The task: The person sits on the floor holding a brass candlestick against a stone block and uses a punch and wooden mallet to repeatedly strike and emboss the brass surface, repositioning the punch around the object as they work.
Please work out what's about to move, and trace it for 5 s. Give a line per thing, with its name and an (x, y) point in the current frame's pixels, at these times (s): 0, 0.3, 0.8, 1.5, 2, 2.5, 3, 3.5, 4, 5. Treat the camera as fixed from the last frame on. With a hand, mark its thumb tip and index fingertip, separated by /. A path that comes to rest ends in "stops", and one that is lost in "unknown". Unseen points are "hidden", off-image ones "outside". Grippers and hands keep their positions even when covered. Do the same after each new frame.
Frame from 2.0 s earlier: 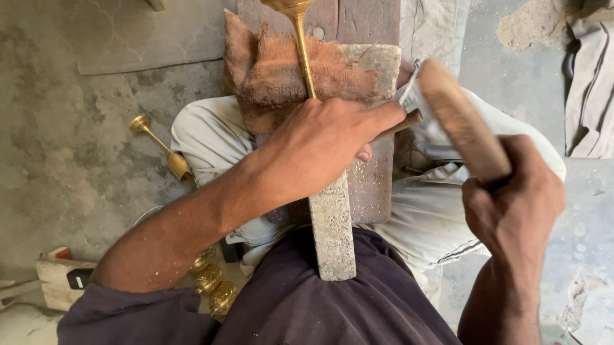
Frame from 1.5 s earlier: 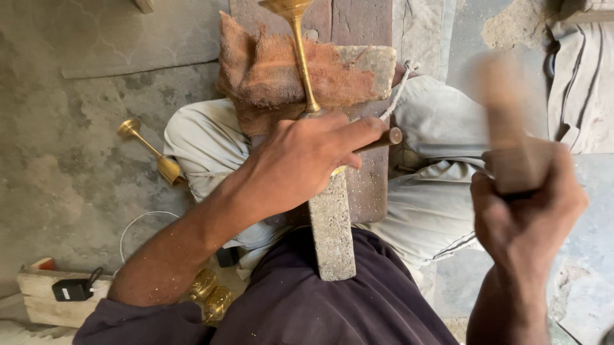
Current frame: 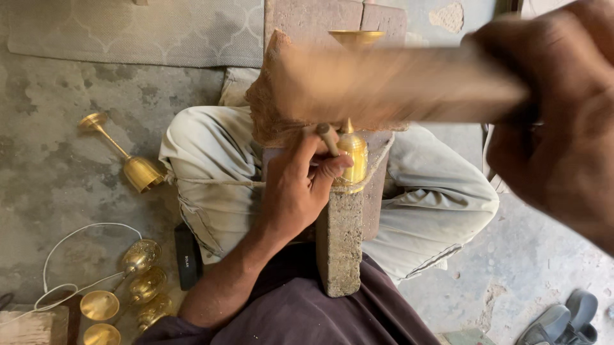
wooden mallet stick: (460, 84) (424, 90) (422, 143) (467, 161) (540, 164) outside outside (598, 136) (571, 144) (585, 146)
metal punch: (332, 144) (321, 158) hidden hidden hidden (433, 130) (526, 119) (534, 129) (524, 132) (506, 138)
left hand: (351, 161)/(336, 146) (344, 165)/(328, 156) (355, 177)/(340, 165) (381, 184)/(376, 182) (393, 184)/(378, 170) (457, 142)/(434, 133) (525, 137)/(529, 104) (530, 149)/(532, 119) (519, 153)/(518, 127) (498, 150)/(494, 134)
right hand: (518, 98)/(475, 45) (462, 84)/(439, 30) (489, 144)/(477, 96) (551, 143)/(540, 93) (605, 168)/(611, 107) outside (613, 153)/outside (605, 147)/(611, 115) (568, 163)/(576, 135) (553, 179)/(571, 150)

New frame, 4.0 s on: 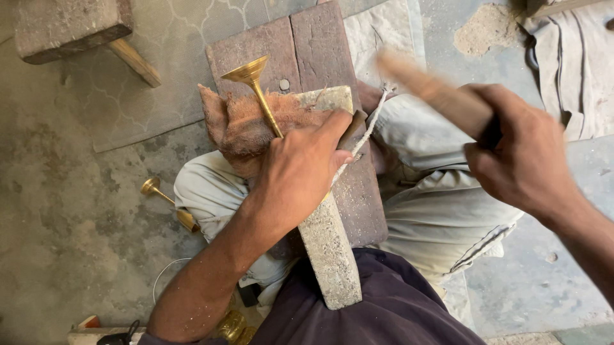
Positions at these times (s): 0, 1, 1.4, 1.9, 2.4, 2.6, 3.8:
wooden mallet stick: (465, 110) (476, 111) (468, 114) (442, 149) (466, 113) (441, 144) (415, 182)
metal punch: (351, 130) (345, 139) (349, 141) (349, 142) (338, 148) (338, 148) (310, 168)
left hand: (354, 155)/(340, 128) (339, 155)/(332, 138) (341, 157)/(339, 141) (340, 160)/(336, 144) (332, 167)/(326, 148) (324, 163)/(327, 147) (288, 175)/(307, 157)
right hand: (471, 135)/(466, 98) (451, 162)/(461, 121) (442, 172)/(447, 130) (450, 170)/(452, 134) (437, 166)/(449, 127) (430, 169)/(441, 127) (440, 196)/(455, 167)

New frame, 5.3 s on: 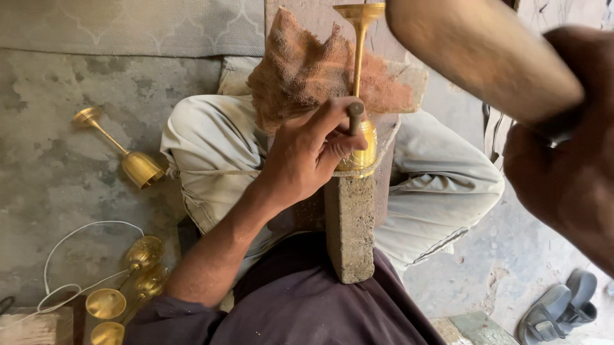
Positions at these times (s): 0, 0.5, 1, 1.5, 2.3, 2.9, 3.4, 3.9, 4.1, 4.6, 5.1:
wooden mallet stick: (513, 67) (437, 88) (415, 73) (420, 106) (437, 133) (480, 127) (496, 165) (532, 179) (567, 174) (566, 149) (584, 163)
metal punch: (354, 123) (327, 132) (326, 137) (338, 155) hidden hidden hidden hidden hidden hidden hidden
left hand: (364, 141)/(360, 113) (342, 143)/(332, 129) (341, 150)/(336, 143) (353, 158)/(349, 150) (360, 167)/(358, 161) (372, 163)/(366, 164) (357, 172)/(345, 167) (384, 180)/(385, 161) (387, 183)/(390, 166) (379, 180)/(382, 163) (398, 170)/(394, 155)
right hand: (540, 113)/(518, 64) (508, 100)/(474, 54) (489, 102)/(451, 55) (506, 100)/(482, 49) (520, 104)/(488, 64) (555, 88)/(525, 52) (555, 136)/(550, 96) (604, 145)/(595, 104) outside outside/(609, 88) outside

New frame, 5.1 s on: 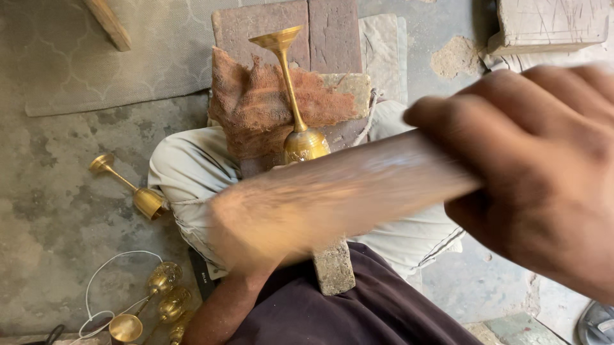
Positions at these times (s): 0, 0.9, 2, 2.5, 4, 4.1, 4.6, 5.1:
wooden mallet stick: (398, 177) (367, 144) (418, 169) (440, 148) outside outside (337, 21) (324, 43)
metal punch: hidden (258, 167) (317, 162) (288, 101) (256, 95) (253, 93) (256, 98) (255, 128)
left hand: (308, 189)/(300, 175) (274, 176)/(264, 166) (314, 167)/(318, 152) (301, 129)/(283, 104) (277, 116)/(255, 94) (276, 116)/(255, 93) (279, 115)/(262, 118) (277, 132)/(265, 129)
right hand: (455, 175)/(414, 107) (363, 191)/(358, 159) (434, 186)/(442, 164) (409, 176)/(442, 167) (397, 11)/outside (398, 8)/outside (391, 12)/outside (379, 26)/outside

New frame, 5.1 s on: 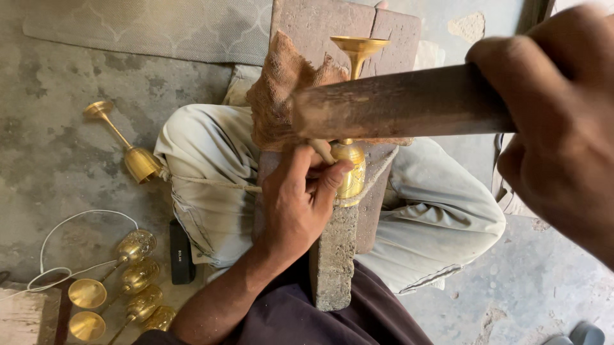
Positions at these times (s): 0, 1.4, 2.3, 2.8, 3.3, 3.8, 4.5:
wooden mallet stick: (446, 100) (508, 187) (517, 74) (516, 127) (452, 186) (493, 234) (488, 163)
metal punch: (324, 153) (290, 139) (335, 114) (335, 138) (323, 160) (340, 188) (292, 130)
left hand: (349, 167)/(332, 157) (318, 156)/(302, 148) (343, 148)/(335, 110) (336, 166)/(338, 126) (315, 168)/(338, 149) (317, 180)/(344, 174) (324, 145)/(305, 140)
right hand: (514, 102)/(492, 42) (536, 215)/(551, 156) (497, 117)/(516, 63) (494, 161)/(528, 116) (470, 205)/(495, 171) (452, 214)/(496, 192) (513, 179)/(537, 125)

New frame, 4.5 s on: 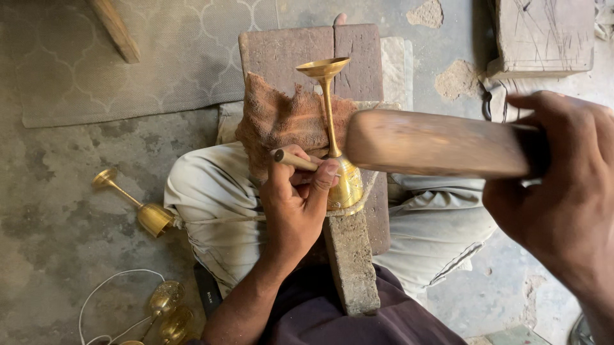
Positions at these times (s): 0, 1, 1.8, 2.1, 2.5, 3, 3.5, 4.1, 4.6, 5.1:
wooden mallet stick: (485, 149) (457, 45) (474, 96) (438, 67) (367, 82) (329, 162) (429, 190) (495, 88) (534, 88) (481, 199)
metal punch: (299, 162) (340, 129) (300, 143) (311, 143) (313, 154) (301, 167) (291, 178) (353, 160) (398, 141) (444, 173)
left hand: (331, 168)/(312, 167) (365, 152)/(343, 138) (333, 155)/(314, 149) (335, 159)/(321, 142) (342, 165)/(324, 158) (345, 182)/(338, 177) (345, 188)/(328, 180) (381, 166)/(358, 157) (406, 163)/(400, 131) (413, 165)/(442, 163)
right hand: (511, 157)/(518, 106) (511, 52)/(468, 12) (517, 111)/(497, 62) (496, 71)/(470, 24) (423, 79)/(393, 50) (430, 121)/(410, 100) (510, 175)/(477, 121) (541, 105)/(532, 51) (524, 127)/(521, 94) (478, 205)/(491, 195)

